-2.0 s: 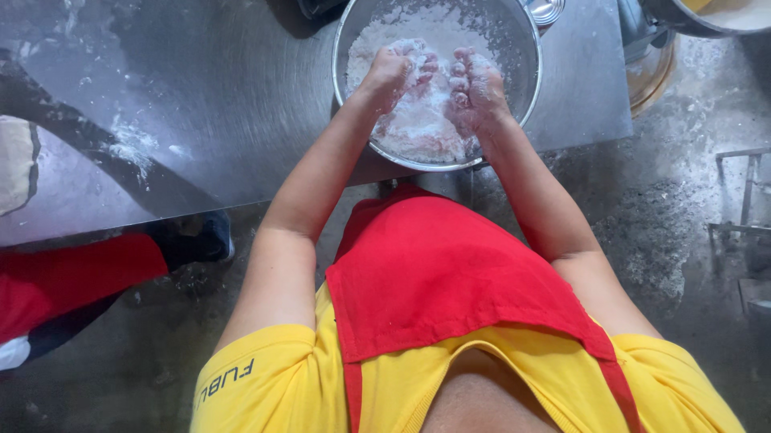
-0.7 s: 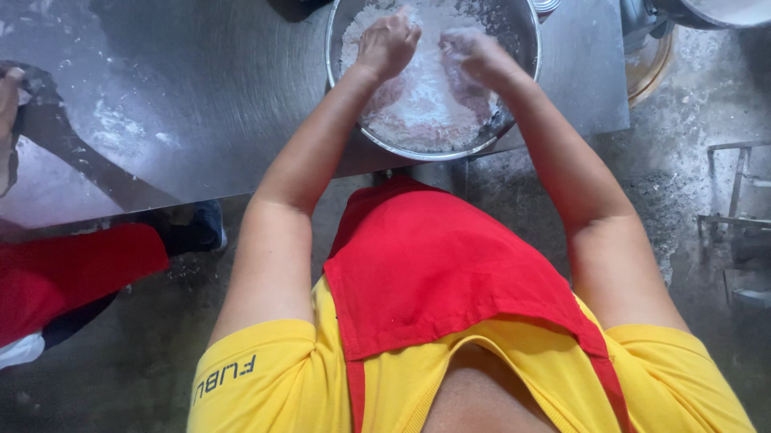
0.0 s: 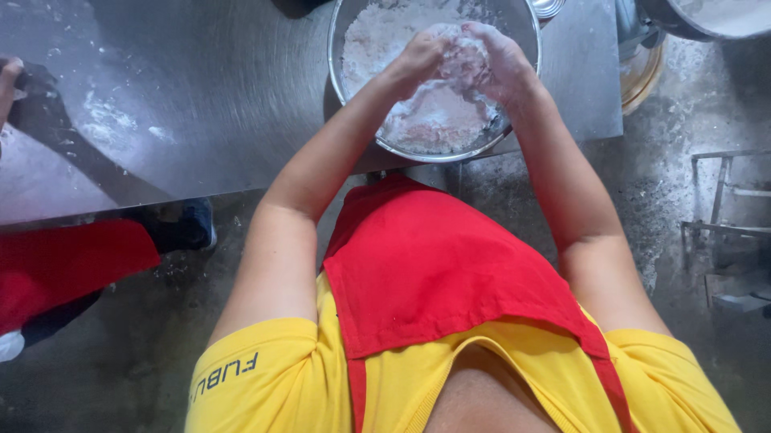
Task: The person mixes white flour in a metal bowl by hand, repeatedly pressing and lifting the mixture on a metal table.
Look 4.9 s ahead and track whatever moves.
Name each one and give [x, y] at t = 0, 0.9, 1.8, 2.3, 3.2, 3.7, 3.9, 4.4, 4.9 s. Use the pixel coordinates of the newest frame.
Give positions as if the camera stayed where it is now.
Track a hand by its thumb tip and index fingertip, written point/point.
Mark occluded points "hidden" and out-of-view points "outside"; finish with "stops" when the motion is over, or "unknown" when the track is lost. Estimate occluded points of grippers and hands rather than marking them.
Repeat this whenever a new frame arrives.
large metal mixing bowl: [435, 58] [416, 59] [417, 86] [421, 87] [419, 93] [417, 95] [415, 96] stops
white flour mixture: [424, 77] [401, 68] [409, 100] [410, 102] [400, 105] [390, 104] [388, 104] [399, 111] [390, 108]
left hand: [452, 41]/[460, 37] [458, 86]/[466, 78] [384, 19]/[392, 37] [382, 36]/[380, 49] [420, 61]/[414, 63] [464, 101]/[462, 66] [455, 112]/[454, 85] [438, 63]/[417, 79] [442, 126]/[432, 106]
right hand: [479, 27]/[465, 36] [486, 48]/[484, 33] [486, 83]/[484, 72] [490, 83]/[485, 72] [482, 85]/[482, 75] stops

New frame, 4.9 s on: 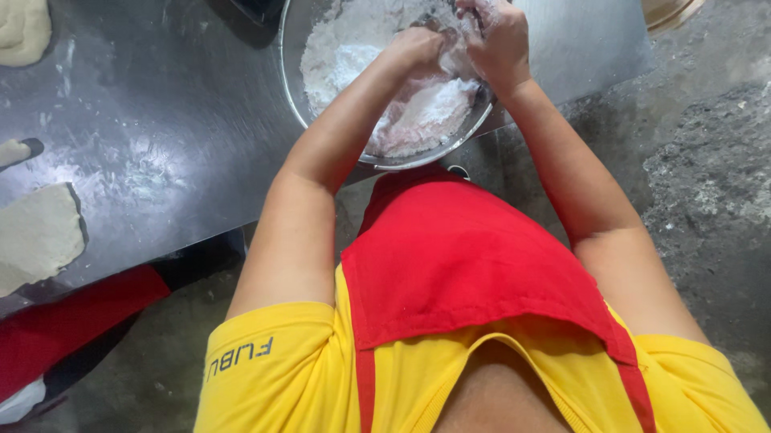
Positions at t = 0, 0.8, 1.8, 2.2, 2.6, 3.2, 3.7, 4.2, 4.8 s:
left hand: [446, 80]/[432, 61] outside/[367, 16] [403, 35]/[407, 28] [370, 2]/[360, 21] [397, 75]/[391, 48] [429, 32]/[431, 14] [402, 46]/[394, 35] [452, 86]/[445, 65] [380, 37]/[378, 37]

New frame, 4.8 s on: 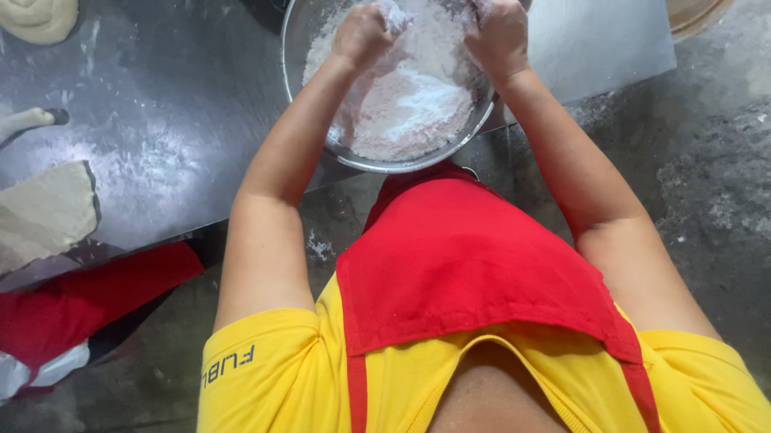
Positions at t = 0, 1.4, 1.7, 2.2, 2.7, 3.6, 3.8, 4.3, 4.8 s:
large metal mixing bowl: [393, 63] [397, 59] [397, 58] [398, 48] [423, 50] outside outside outside outside
white flour mixture: [395, 79] [399, 78] [398, 78] [393, 71] [419, 75] [460, 15] [472, 17] [479, 26] [467, 21]
left hand: [389, 28]/[387, 28] [395, 15]/[396, 17] outside/[387, 4] [444, 39]/[424, 12] [429, 46]/[439, 21] outside [415, 5]/outside [421, 14]/outside [416, 10]/outside
right hand: [465, 12]/[469, 7] [465, 12]/[463, 3] [466, 12]/[463, 4] [475, 8]/outside [445, 39]/[446, 14] outside [472, 6]/outside outside [470, 1]/outside

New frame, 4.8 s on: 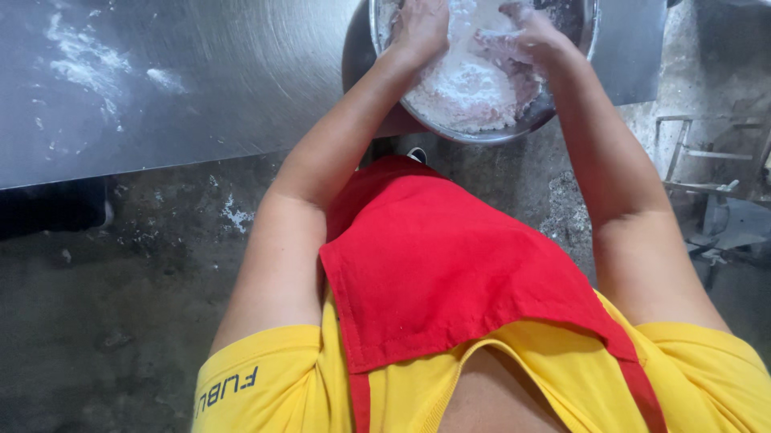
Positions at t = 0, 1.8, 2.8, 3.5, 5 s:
large metal mixing bowl: [483, 34] [479, 40] [482, 37] [485, 37] [458, 55]
white flour mixture: [470, 58] hidden [466, 59] [469, 60] [440, 73]

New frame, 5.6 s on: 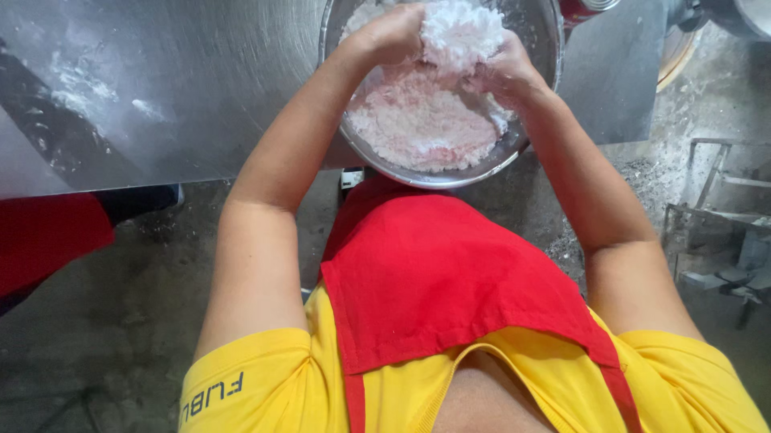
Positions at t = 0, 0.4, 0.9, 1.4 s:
large metal mixing bowl: [441, 70] [441, 70] [458, 54] [461, 57]
white flour mixture: [429, 89] [438, 81] [446, 70] [453, 75]
left hand: [422, 47]/[438, 28] [408, 42]/[410, 29] [384, 60]/[394, 49] [401, 62]/[401, 47]
right hand: [459, 51]/[452, 39] [494, 47]/[480, 43] [452, 76]/[454, 54] [487, 28]/[485, 26]

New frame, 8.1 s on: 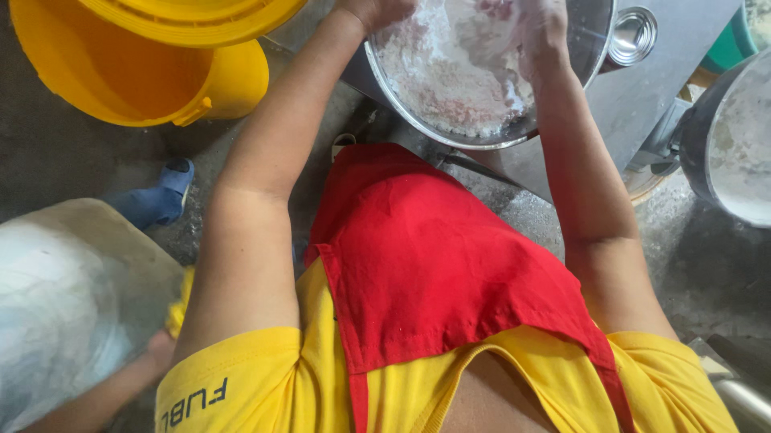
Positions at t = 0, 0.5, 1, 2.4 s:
white flour mixture: [458, 55] [456, 62] [464, 68] [470, 76]
right hand: outside/[519, 0] [459, 53]/[463, 22] [496, 92]/[518, 59] [486, 42]/[486, 44]

